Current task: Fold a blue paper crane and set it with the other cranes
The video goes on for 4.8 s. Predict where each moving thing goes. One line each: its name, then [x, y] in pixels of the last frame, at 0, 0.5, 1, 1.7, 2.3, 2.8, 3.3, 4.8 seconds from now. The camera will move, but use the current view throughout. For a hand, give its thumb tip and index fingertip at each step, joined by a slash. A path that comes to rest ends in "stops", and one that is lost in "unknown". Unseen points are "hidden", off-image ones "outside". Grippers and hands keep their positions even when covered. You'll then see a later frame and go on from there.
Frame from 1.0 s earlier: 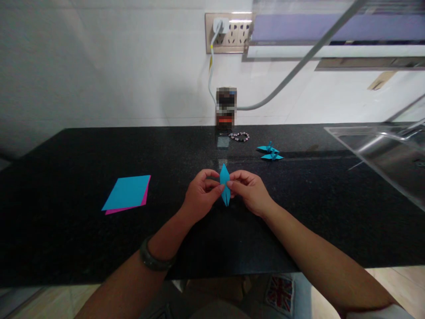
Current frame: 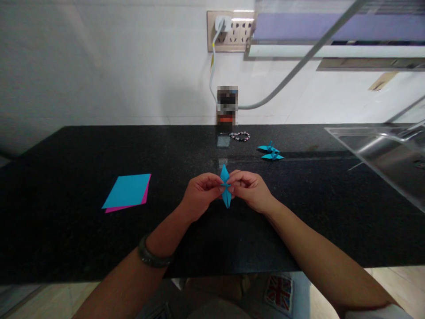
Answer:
partly folded blue paper crane: [226, 186] [227, 185] [225, 183] [225, 181] [227, 177] [230, 183] [227, 180] [228, 189]
left hand: [227, 189]/[224, 185] [224, 182]/[223, 176] [226, 187]/[225, 181] [225, 186]/[223, 187] [231, 186]/[232, 193] [229, 190]/[232, 202] [226, 187]/[223, 182] [222, 181]/[225, 183]
right hand: [230, 191]/[229, 184] [232, 189]/[231, 187] [230, 184]/[228, 179] [228, 184]/[227, 186] [231, 178]/[232, 182] [230, 189]/[227, 187] [227, 186]/[229, 190] [232, 186]/[230, 186]

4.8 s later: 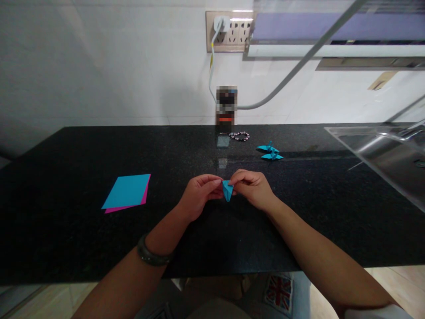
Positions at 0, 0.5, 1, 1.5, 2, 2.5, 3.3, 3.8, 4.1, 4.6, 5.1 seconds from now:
partly folded blue paper crane: [228, 189] [226, 189] [224, 183] [227, 184] [226, 187] [224, 179] [223, 181] [220, 185] [220, 189] [220, 188] [224, 178]
left hand: [222, 181]/[225, 182] [225, 186]/[226, 182] [229, 191]/[227, 179] [226, 190]/[223, 168] [226, 191]/[226, 175] [224, 185]/[223, 181] [222, 182]/[221, 186] [218, 179]/[218, 185] [218, 179]/[219, 186] [221, 182]/[219, 186] [222, 184]/[220, 185]
right hand: [232, 186]/[229, 186] [232, 186]/[225, 183] [228, 184]/[227, 180] [224, 188]/[225, 187] [227, 183]/[228, 187] [229, 181]/[228, 183] [224, 188]/[224, 193] [225, 187]/[226, 191] [225, 188]/[222, 193] [222, 192]/[222, 193] [228, 183]/[229, 187]

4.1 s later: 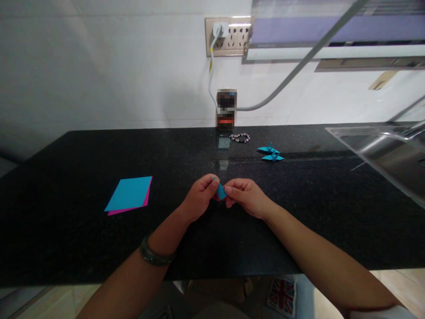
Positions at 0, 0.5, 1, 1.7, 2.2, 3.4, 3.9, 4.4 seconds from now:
partly folded blue paper crane: [220, 191] [220, 190] [224, 179] [224, 182] [226, 185] [224, 181] [223, 180] [229, 187]
left hand: [219, 181]/[220, 188] [222, 183]/[219, 188] [223, 186]/[220, 186] [222, 187]/[224, 187] [221, 189]/[225, 187] [226, 188]/[222, 185] [228, 189]/[227, 192] [232, 200]/[230, 203]
right hand: [226, 190]/[223, 195] [223, 194]/[223, 194] [228, 184]/[230, 188] [231, 188]/[227, 187] [231, 185]/[223, 180] [226, 187]/[227, 190] [229, 184]/[225, 186] [225, 193]/[229, 197]

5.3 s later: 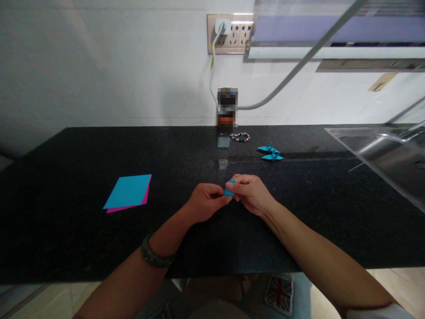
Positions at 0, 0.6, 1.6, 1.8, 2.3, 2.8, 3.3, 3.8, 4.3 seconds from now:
partly folded blue paper crane: [229, 189] [230, 190] [225, 178] [225, 176] [223, 177] [224, 178] [224, 180] [225, 181] [226, 185]
left hand: [231, 199]/[225, 205] [232, 200]/[227, 204] [225, 186]/[224, 191] [225, 184]/[224, 184] [225, 185]/[220, 177] [225, 185]/[221, 178] [227, 188]/[224, 180] [228, 191]/[224, 187] [226, 193]/[224, 189]
right hand: [227, 186]/[232, 191] [231, 179]/[234, 191] [226, 187]/[230, 192] [227, 185]/[230, 189] [227, 183]/[230, 181] [229, 184]/[230, 183] [229, 185]/[229, 181] [231, 191]/[229, 187] [232, 188]/[230, 187]

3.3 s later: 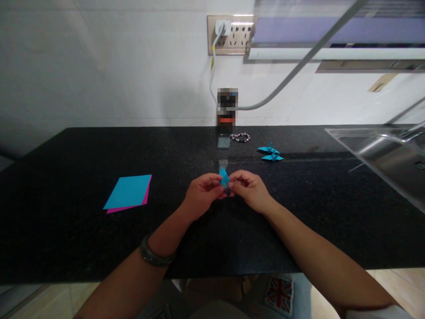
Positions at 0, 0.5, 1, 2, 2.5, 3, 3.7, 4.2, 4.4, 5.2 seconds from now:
left hand: [227, 189]/[224, 180] [228, 191]/[224, 187] [226, 194]/[224, 189] [226, 187]/[224, 192] [223, 181]/[226, 187] [224, 184]/[227, 187] [224, 187]/[219, 179] [226, 190]/[224, 180] [226, 190]/[226, 184] [225, 189]/[220, 186]

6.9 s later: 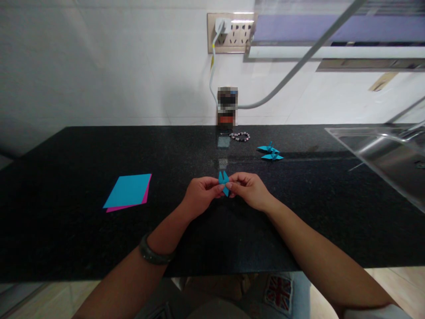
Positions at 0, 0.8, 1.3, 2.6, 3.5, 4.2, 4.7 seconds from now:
partly folded blue paper crane: [224, 183] [224, 185] [224, 183] [221, 185] [220, 192] [222, 192] [223, 187]
left hand: [227, 187]/[227, 187] [225, 187]/[225, 191] [224, 184]/[224, 187] [223, 183]/[227, 184] [223, 181]/[226, 193] [224, 182]/[226, 192] [224, 184]/[224, 173]

